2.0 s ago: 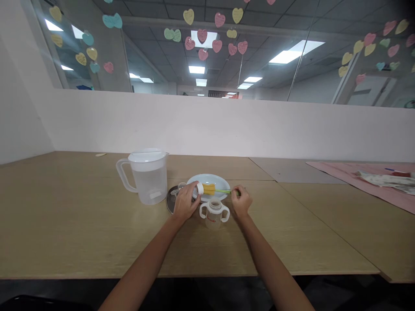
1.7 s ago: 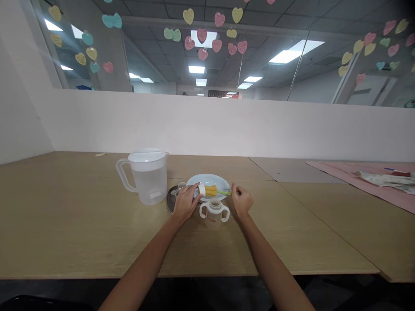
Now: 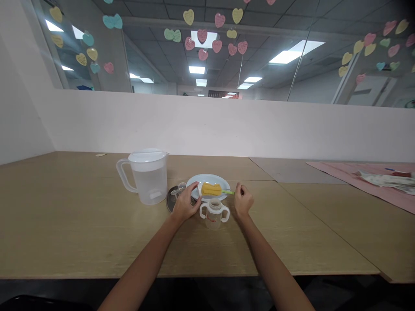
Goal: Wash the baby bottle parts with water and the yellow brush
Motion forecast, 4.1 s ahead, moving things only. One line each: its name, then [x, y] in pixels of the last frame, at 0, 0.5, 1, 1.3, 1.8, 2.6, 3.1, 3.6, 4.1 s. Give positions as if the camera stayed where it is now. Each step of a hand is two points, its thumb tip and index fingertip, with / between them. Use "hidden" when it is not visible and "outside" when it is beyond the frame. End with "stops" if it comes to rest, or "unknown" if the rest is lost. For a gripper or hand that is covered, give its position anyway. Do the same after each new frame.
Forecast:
bottle nipple with white collar: [198, 190] [203, 192] [180, 186] [184, 195] [186, 196] hidden hidden [184, 201] [184, 201]
baby bottle with white handles: [215, 213] [215, 213] [215, 213] [215, 213] [215, 213] [215, 213] [215, 213] [225, 217] [196, 193]
left hand: [199, 198]/[197, 184] [201, 199]/[203, 187] [181, 188]/[182, 181] [185, 195]/[185, 189] [189, 199]/[186, 195] [184, 194]/[183, 194] [201, 202]/[203, 199] [230, 235]/[231, 215] [207, 201]/[201, 192]

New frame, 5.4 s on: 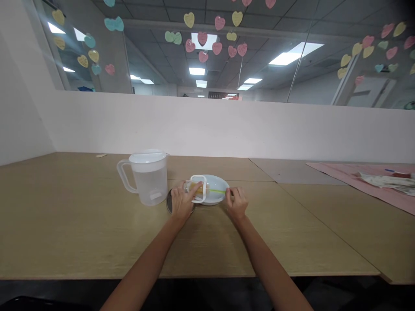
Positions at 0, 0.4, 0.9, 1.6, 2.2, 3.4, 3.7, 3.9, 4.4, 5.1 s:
yellow sponge brush with green handle: [209, 190] [205, 194] [238, 178] hidden hidden hidden hidden hidden hidden [234, 204]
baby bottle with white handles: [195, 189] [197, 191] [183, 184] [218, 213] stops
clear bottle straw with round disc: [176, 195] [176, 195] [176, 195] [176, 195] hidden [177, 181] [189, 189] [196, 194] [200, 194] [197, 193]
left hand: [192, 195]/[198, 185] [193, 196]/[199, 185] [187, 188]/[180, 176] [221, 227]/[220, 206] [188, 192]/[187, 199] [176, 184]/[178, 182] [186, 190]/[191, 185] [194, 195]/[199, 189] [198, 195]/[202, 191] [196, 192]/[197, 191]
right hand: [228, 191]/[226, 193] [224, 192]/[223, 193] [250, 191]/[249, 193] [234, 199]/[233, 199] [235, 188]/[232, 196] [230, 193]/[230, 199] [231, 193]/[231, 199] [233, 192]/[232, 199] [234, 188]/[232, 195] [241, 185]/[242, 190]

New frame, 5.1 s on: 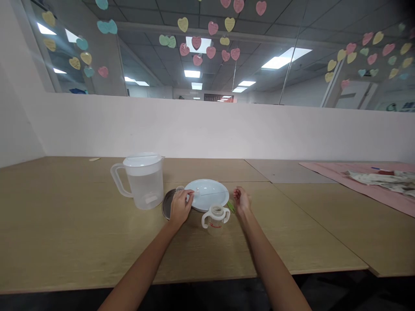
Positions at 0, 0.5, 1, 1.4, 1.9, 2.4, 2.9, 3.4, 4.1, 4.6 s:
clear bottle straw with round disc: [193, 195] [194, 194] [197, 195] [197, 195] [198, 195] [199, 195] [205, 193] [206, 192] stops
thin wire straw brush: [211, 194] [211, 192] [213, 192] [214, 192] [214, 192] [215, 192] [217, 192] [217, 192] [213, 193] [219, 190]
left hand: [192, 195]/[194, 193] [193, 195]/[195, 194] [193, 196]/[195, 195] [194, 197]/[196, 196] [195, 197]/[197, 196] [196, 196]/[198, 195] [202, 196]/[206, 194] [202, 195]/[207, 192] stops
right hand: [237, 186]/[238, 191] [234, 186]/[236, 191] [234, 185]/[235, 191] [235, 184]/[234, 191] [233, 184]/[232, 191] [230, 183]/[229, 191] [233, 182]/[231, 190] [230, 183]/[228, 192] [216, 189]/[219, 197] [229, 183]/[227, 191]

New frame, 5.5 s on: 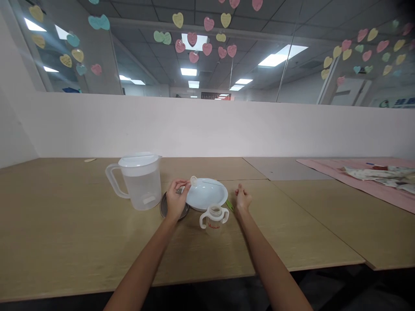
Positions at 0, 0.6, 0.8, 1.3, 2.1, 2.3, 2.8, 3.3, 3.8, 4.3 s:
clear bottle straw with round disc: [190, 182] [195, 195] [196, 199] [193, 194] [195, 193] [201, 198] [206, 199] [215, 207] [212, 209] [211, 208]
thin wire straw brush: [222, 184] [215, 191] [214, 192] [213, 194] [218, 194] stops
left hand: [189, 185]/[186, 182] [192, 197]/[198, 198] [192, 200]/[198, 201] [198, 194]/[196, 190] [194, 189]/[193, 191] [201, 196]/[198, 196] [211, 202]/[209, 200] [218, 212]/[215, 204] [216, 215]/[214, 208] [211, 216]/[213, 210]
right hand: [240, 183]/[237, 192] [236, 184]/[233, 194] [235, 184]/[232, 194] [230, 185]/[229, 196] [230, 185]/[230, 195] [229, 186]/[229, 196] [229, 186]/[229, 196] [229, 186]/[227, 196] stops

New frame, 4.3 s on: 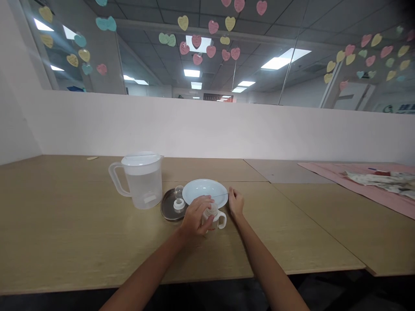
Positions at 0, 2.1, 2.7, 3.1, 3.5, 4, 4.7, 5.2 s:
bottle nipple with white collar: [179, 205] [181, 203] [181, 201] [181, 200] [183, 188] [204, 193] stops
clear bottle straw with round disc: [211, 209] [207, 220] stops
thin wire straw brush: [219, 195] [211, 197] [211, 197] [211, 197] [211, 197] hidden hidden hidden
left hand: [212, 217]/[214, 210] [178, 200]/[172, 189] [175, 197]/[171, 186] [178, 199]/[179, 192] [179, 189]/[181, 186] [199, 197]/[200, 197] [201, 197]/[194, 202] [198, 197]/[191, 205]
right hand: [231, 188]/[227, 195] [231, 188]/[227, 196] [231, 188]/[227, 196] [231, 188]/[227, 196] [234, 188]/[229, 194] [210, 194]/[210, 188] [206, 200]/[203, 188] [210, 199]/[204, 195]

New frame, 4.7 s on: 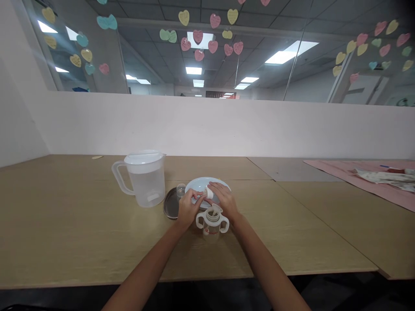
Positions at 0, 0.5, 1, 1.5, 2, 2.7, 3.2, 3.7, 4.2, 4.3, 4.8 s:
bottle nipple with white collar: [208, 194] [209, 192] [209, 193] [210, 192] [211, 192] [228, 182] [227, 187] [227, 192] [213, 206] stops
baby bottle with white handles: [212, 223] [212, 223] [212, 223] [212, 223] [212, 223] [216, 221] [213, 217] [212, 217] [204, 216] stops
left hand: [203, 196]/[197, 201] [201, 195]/[194, 203] [201, 196]/[197, 205] [202, 198]/[200, 202] [204, 199]/[204, 202] [218, 221]/[222, 215] [216, 215]/[216, 210] [216, 213]/[216, 211] [212, 212]/[210, 205] [211, 213]/[204, 202] [209, 216]/[207, 201]
right hand: [208, 198]/[206, 186] [213, 197]/[206, 193] [214, 196]/[208, 192] [214, 194]/[210, 190] [217, 195]/[213, 191] [225, 185]/[232, 178] [224, 190]/[228, 183] [225, 196]/[226, 189] [212, 215]/[213, 201] [211, 214]/[212, 202] [210, 211]/[211, 199]

